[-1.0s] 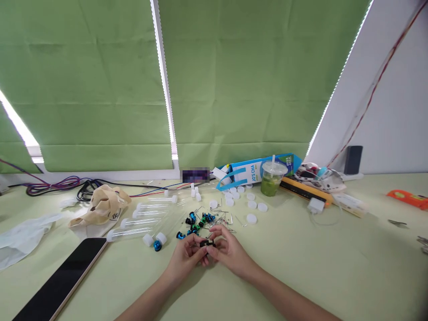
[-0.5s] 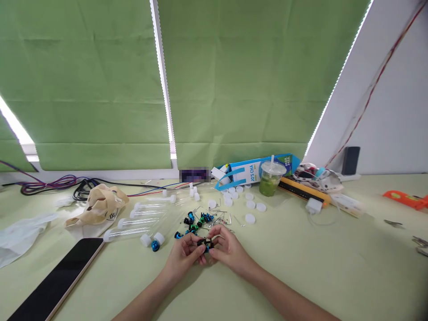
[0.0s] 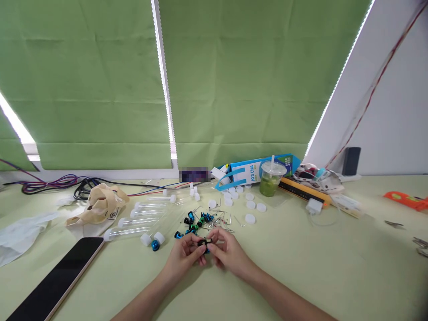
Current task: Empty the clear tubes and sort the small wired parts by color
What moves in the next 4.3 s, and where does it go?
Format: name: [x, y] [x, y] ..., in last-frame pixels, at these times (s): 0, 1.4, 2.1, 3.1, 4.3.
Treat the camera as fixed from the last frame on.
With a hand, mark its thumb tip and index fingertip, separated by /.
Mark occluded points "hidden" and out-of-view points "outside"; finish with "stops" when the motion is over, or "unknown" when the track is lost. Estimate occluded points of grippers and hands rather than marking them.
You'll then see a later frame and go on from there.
blue and black wired part: [206, 245] [206, 247] [205, 247] [200, 251] [206, 258]
left hand: [206, 246]/[203, 245] [206, 247]/[204, 245] [206, 247]/[204, 246] [207, 246]/[205, 252] [204, 250]/[196, 269]
right hand: [209, 241]/[210, 238] [209, 239]/[212, 239] [210, 239]/[212, 241] [205, 256]/[211, 249] [214, 263]/[205, 253]

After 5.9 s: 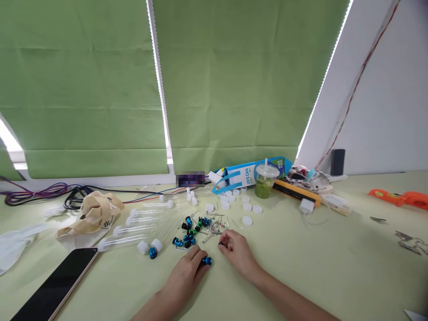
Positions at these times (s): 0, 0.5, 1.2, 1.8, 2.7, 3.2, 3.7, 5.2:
blue and black wired part: [207, 260] [206, 262] [205, 260] [202, 258] [207, 252] [207, 252] [207, 252] [206, 237]
small black plastic clip: [223, 243] [236, 237] [252, 230] stops
right hand: [221, 246]/[221, 245] [234, 246]/[230, 248] [214, 232]/[209, 228] [208, 229]/[204, 226] [209, 227]/[203, 224] [206, 231]/[204, 226] [214, 230]/[210, 225] [211, 245]/[209, 232]

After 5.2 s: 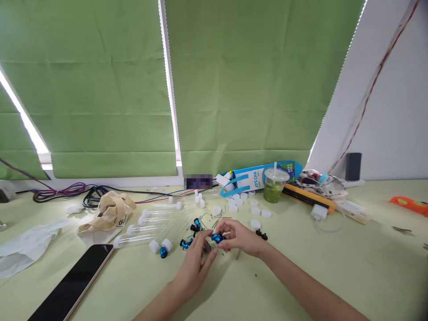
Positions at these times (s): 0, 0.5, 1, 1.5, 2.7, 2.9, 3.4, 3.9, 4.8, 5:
blue and black wired part: [215, 239] [211, 241] [207, 242] [208, 253] [207, 248] [207, 251] [209, 240] [209, 245] stops
left hand: [215, 250]/[215, 236] [214, 245]/[211, 242] [212, 242]/[212, 241] [208, 239]/[211, 250] [207, 237]/[208, 248] [206, 238]/[208, 248] [211, 245]/[212, 235] [209, 243]/[211, 242] [207, 244]/[209, 241] [206, 244]/[208, 240]
right hand: [220, 248]/[218, 234] [215, 244]/[214, 237] [211, 240]/[213, 239] [208, 247]/[212, 244] [208, 248]/[208, 243] [210, 250]/[206, 247] [212, 239]/[214, 236] [211, 241]/[213, 240] [211, 246]/[212, 239] [212, 242]/[212, 239]

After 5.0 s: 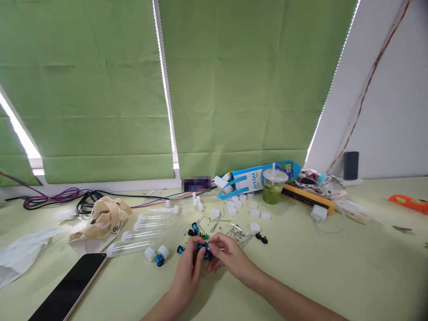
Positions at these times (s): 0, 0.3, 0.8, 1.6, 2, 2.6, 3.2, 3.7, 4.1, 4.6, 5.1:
blue and black wired part: [204, 250] [205, 251] [204, 251] [206, 251] [206, 250] [204, 251] [204, 250] [205, 257] [201, 260] [203, 256] [203, 255]
left hand: [204, 250]/[205, 247] [205, 250]/[206, 247] [204, 250]/[205, 246] [206, 251]/[206, 247] [206, 250]/[206, 247] [204, 249]/[206, 246] [205, 250]/[206, 247] [205, 249]/[207, 255] [205, 247]/[205, 256] [202, 244]/[200, 260] [203, 244]/[201, 266]
right hand: [210, 249]/[210, 245] [210, 251]/[210, 246] [210, 250]/[210, 245] [210, 254]/[210, 244] [211, 248]/[209, 246] [210, 248]/[210, 243] [209, 252]/[210, 242] [208, 268]/[212, 256] [206, 269]/[210, 258] [205, 272]/[204, 276] [207, 273]/[203, 279]

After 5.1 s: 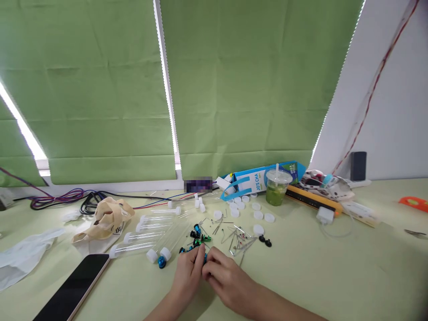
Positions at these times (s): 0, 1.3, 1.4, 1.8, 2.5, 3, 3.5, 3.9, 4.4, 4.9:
left hand: [205, 246]/[203, 269] [206, 246]/[203, 271] [207, 248]/[206, 267] [206, 245]/[203, 268] [206, 245]/[202, 271] [207, 247]/[207, 266] [208, 248]/[207, 265] [207, 245]/[206, 266] [208, 245]/[206, 268] [210, 250]/[212, 265]
right hand: [209, 277]/[205, 284] [213, 279]/[208, 281] [212, 277]/[210, 278] [211, 279]/[208, 280] [213, 278]/[209, 275] [211, 275]/[211, 270] [212, 276]/[212, 274] [212, 276]/[211, 272] [211, 276]/[210, 271] [213, 275]/[215, 269]

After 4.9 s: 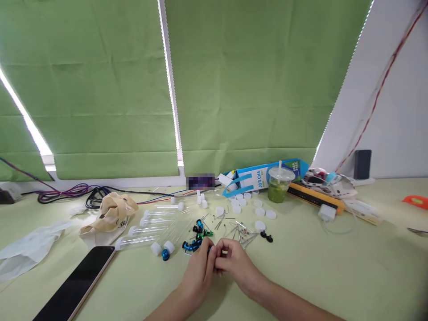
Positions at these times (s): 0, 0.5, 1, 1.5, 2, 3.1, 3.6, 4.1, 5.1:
blue and black wired part: [210, 251] [208, 258] [211, 257] [209, 251] [207, 253] [208, 250] [217, 267] [219, 262] [217, 262]
small black plastic clip: hidden hidden hidden hidden hidden [220, 243] [244, 222] [246, 223] [251, 226]
left hand: [213, 244]/[215, 258] [210, 239]/[208, 264] [211, 242]/[212, 258] [212, 243]/[213, 257] [213, 243]/[211, 257] [213, 241]/[210, 255] [225, 271]/[223, 275] [221, 267]/[224, 267] [221, 265]/[223, 267]
right hand: [216, 268]/[218, 261] [215, 276]/[212, 274] [215, 273]/[215, 268] [214, 268]/[216, 261] [214, 271]/[215, 263] [218, 253]/[223, 248] [242, 222]/[238, 224] [249, 221]/[246, 225] [208, 243]/[198, 239]

